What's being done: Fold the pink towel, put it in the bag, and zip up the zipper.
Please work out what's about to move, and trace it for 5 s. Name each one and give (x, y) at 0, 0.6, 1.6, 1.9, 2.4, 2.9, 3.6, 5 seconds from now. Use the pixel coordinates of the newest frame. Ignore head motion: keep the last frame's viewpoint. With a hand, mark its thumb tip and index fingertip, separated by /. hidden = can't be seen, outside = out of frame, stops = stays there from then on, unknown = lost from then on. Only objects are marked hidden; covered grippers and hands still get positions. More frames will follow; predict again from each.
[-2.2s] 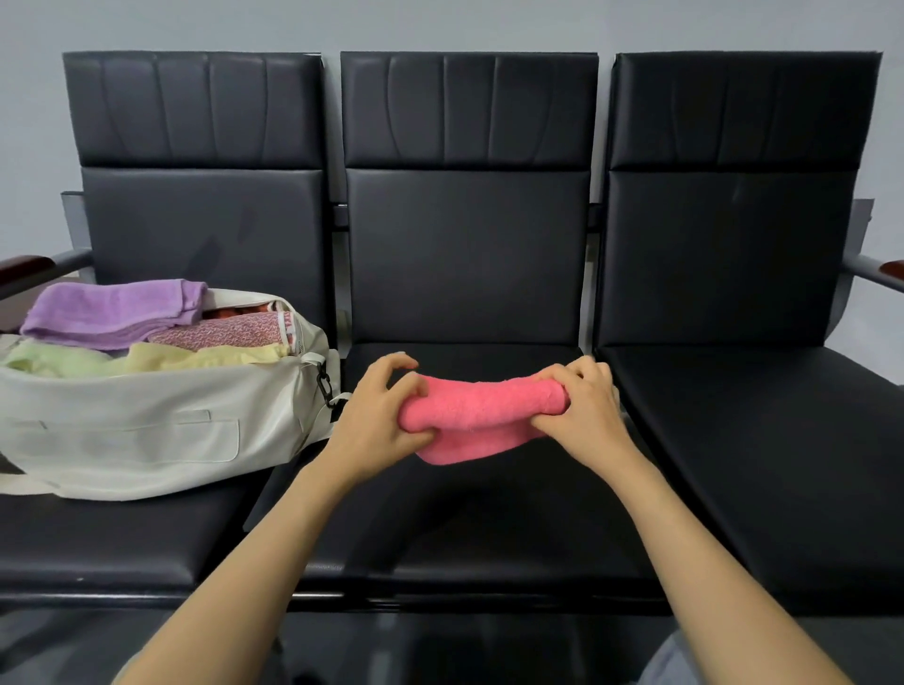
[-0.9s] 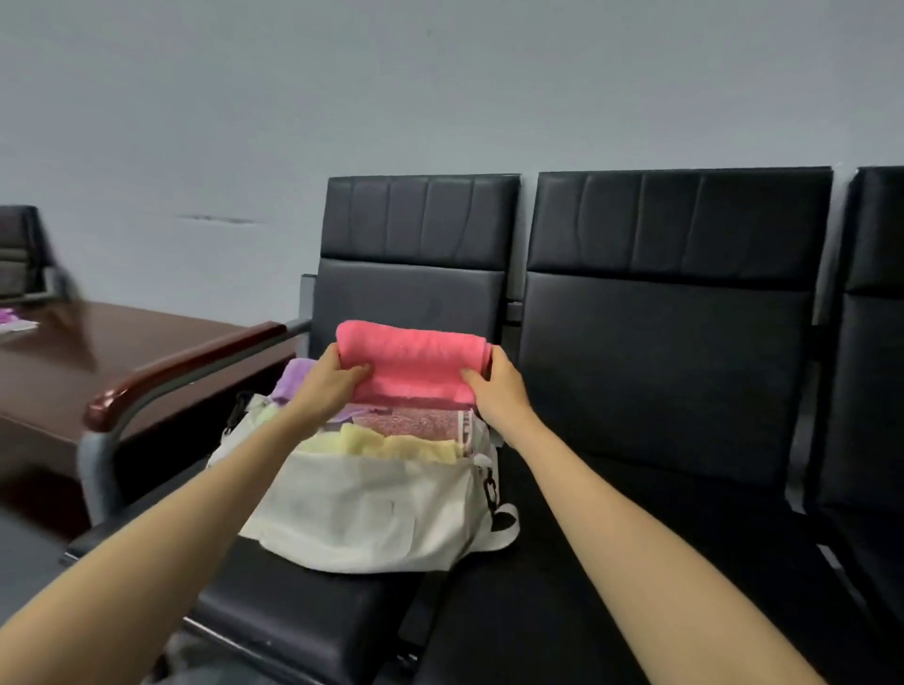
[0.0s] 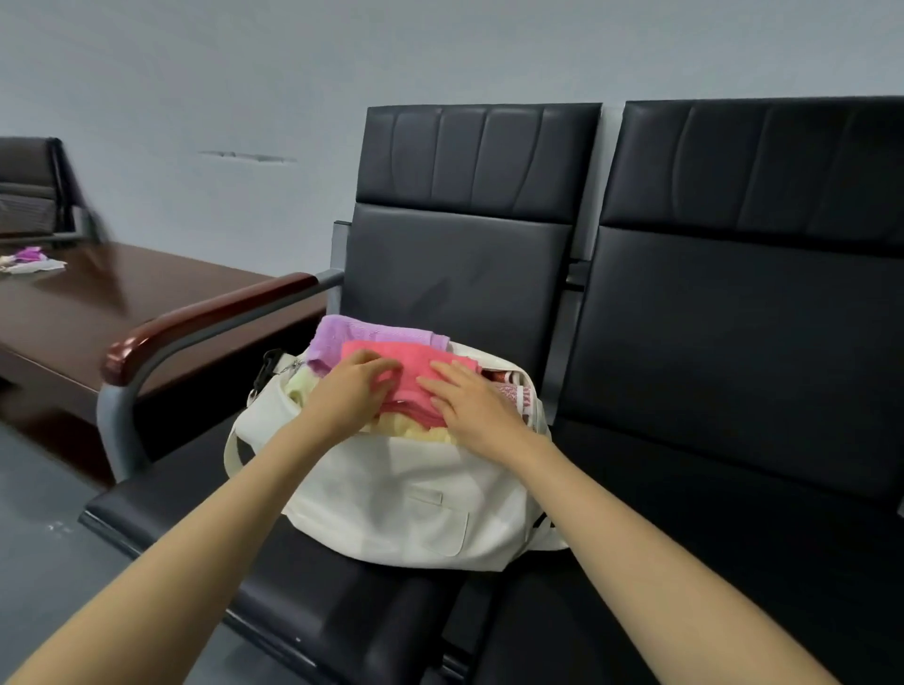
white zippered duffel bag: (398, 483) (398, 483) (398, 483) (398, 483) (398, 483) (386, 467) stops
left hand: (391, 377)/(398, 366) (425, 400)/(430, 377) (375, 304)/(380, 296) (395, 304)/(390, 290) (394, 368)/(408, 345) (406, 375)/(414, 344) (404, 368)/(411, 343) (374, 320)/(372, 309)
right hand: (431, 392)/(417, 376) (557, 400)/(538, 377) (495, 323)/(492, 286) (472, 310)/(465, 287) (449, 361)/(448, 347) (455, 348)/(448, 345) (450, 303)/(449, 307) (413, 326)/(407, 314)

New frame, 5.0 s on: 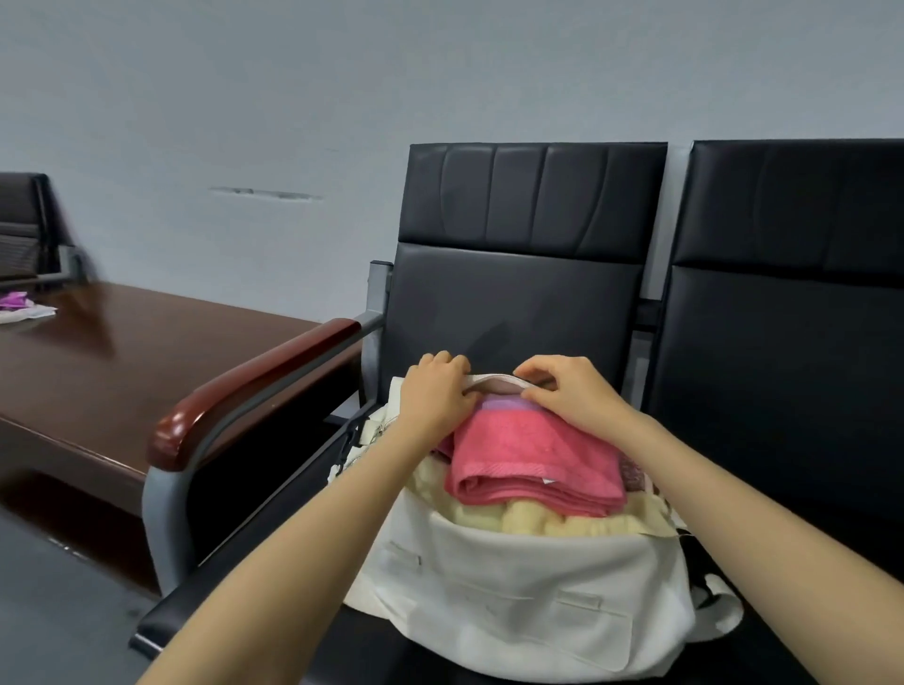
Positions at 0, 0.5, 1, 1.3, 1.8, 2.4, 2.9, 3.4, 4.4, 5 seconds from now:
pink towel: (534, 460) (508, 465) (500, 460) (530, 466) stops
white zippered duffel bag: (520, 565) (519, 563) (508, 564) (510, 558) (504, 557) (494, 549) (494, 565) (504, 545) (498, 507) (504, 483)
left hand: (471, 382)/(462, 368) (528, 366)/(520, 370) (506, 410)/(505, 413) (500, 455)/(499, 407) (486, 444)/(510, 410) (519, 530)/(497, 542) (511, 567)/(520, 559) (458, 513)/(422, 492) (422, 423)/(402, 416) (462, 358)/(453, 363)
right hand: (522, 389)/(511, 376) (523, 479)/(506, 431) (509, 451)/(503, 444) (571, 425)/(566, 395) (613, 467)/(581, 438) (611, 561)/(601, 529) (595, 587)/(610, 587) (624, 552)/(658, 535) (626, 453)/(651, 464) (585, 386)/(588, 396)

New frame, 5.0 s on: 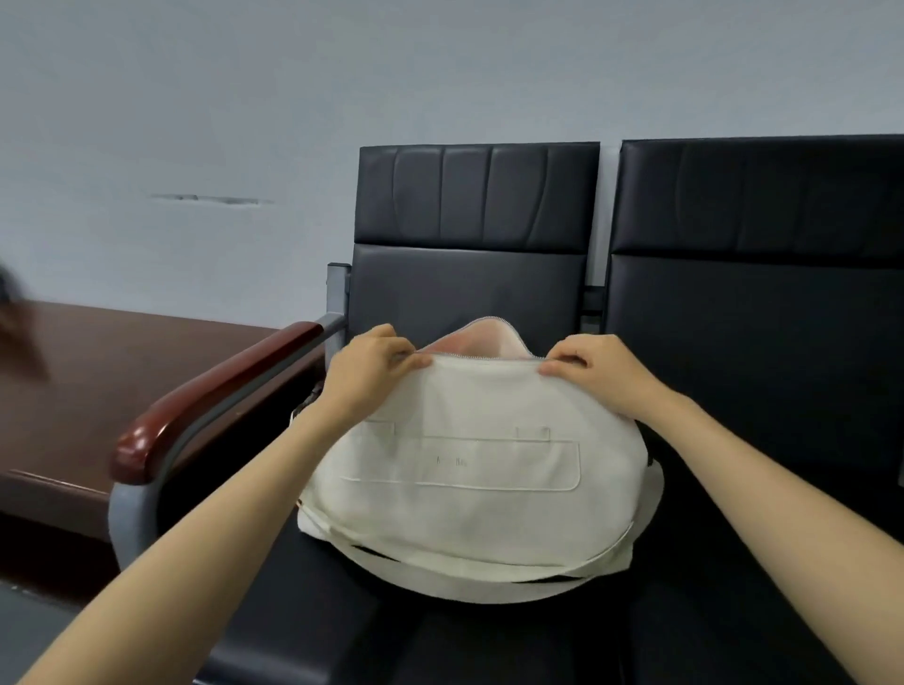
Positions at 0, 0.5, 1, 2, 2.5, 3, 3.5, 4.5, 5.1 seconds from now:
white zippered duffel bag: (473, 459) (471, 485) (462, 458) (463, 490) stops
left hand: (427, 348)/(419, 353) (432, 406)/(440, 398) (455, 351)/(448, 361) (406, 406)/(401, 396) (340, 370)/(335, 360) (324, 391)/(309, 412) (279, 359)/(280, 376) (278, 366)/(274, 384) (287, 354)/(293, 377)
right hand: (540, 364)/(543, 374) (497, 358)/(504, 335) (486, 299)/(476, 303) (513, 410)/(518, 422) (430, 395)/(430, 359) (405, 419)/(406, 389) (408, 422)/(411, 383) (299, 370)/(301, 372) (398, 363)/(400, 364)

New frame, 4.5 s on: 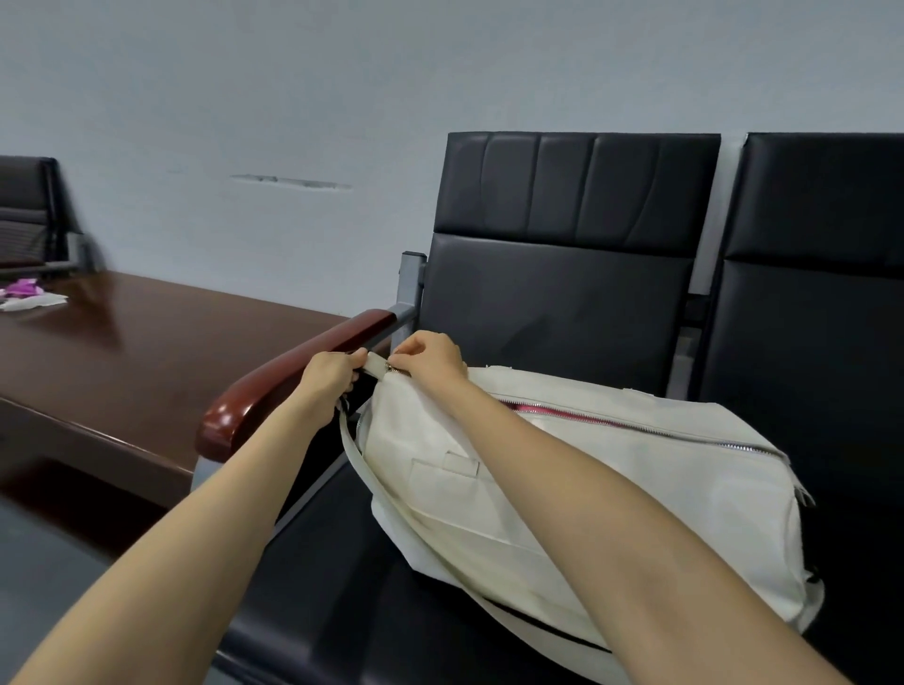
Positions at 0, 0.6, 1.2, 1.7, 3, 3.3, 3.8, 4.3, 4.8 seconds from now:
white zippered duffel bag: (572, 508) (568, 510) (573, 510) (568, 483) (569, 489) (573, 498) (570, 500) (567, 500) (629, 473)
left hand: (367, 351)/(364, 371) (377, 340)/(381, 365) (498, 380)/(495, 383) (496, 339)/(495, 345) (557, 370)/(559, 366) (677, 396)/(684, 397) (692, 398)/(686, 407) (738, 435)/(766, 436) (900, 376)/(854, 348)
right hand: (391, 358)/(394, 359) (504, 359)/(508, 360) (514, 369)/(523, 370) (589, 353)/(587, 340) (739, 380)/(739, 369) (759, 403)/(768, 387) (829, 447)/(846, 433) (839, 481)/(833, 470) outside

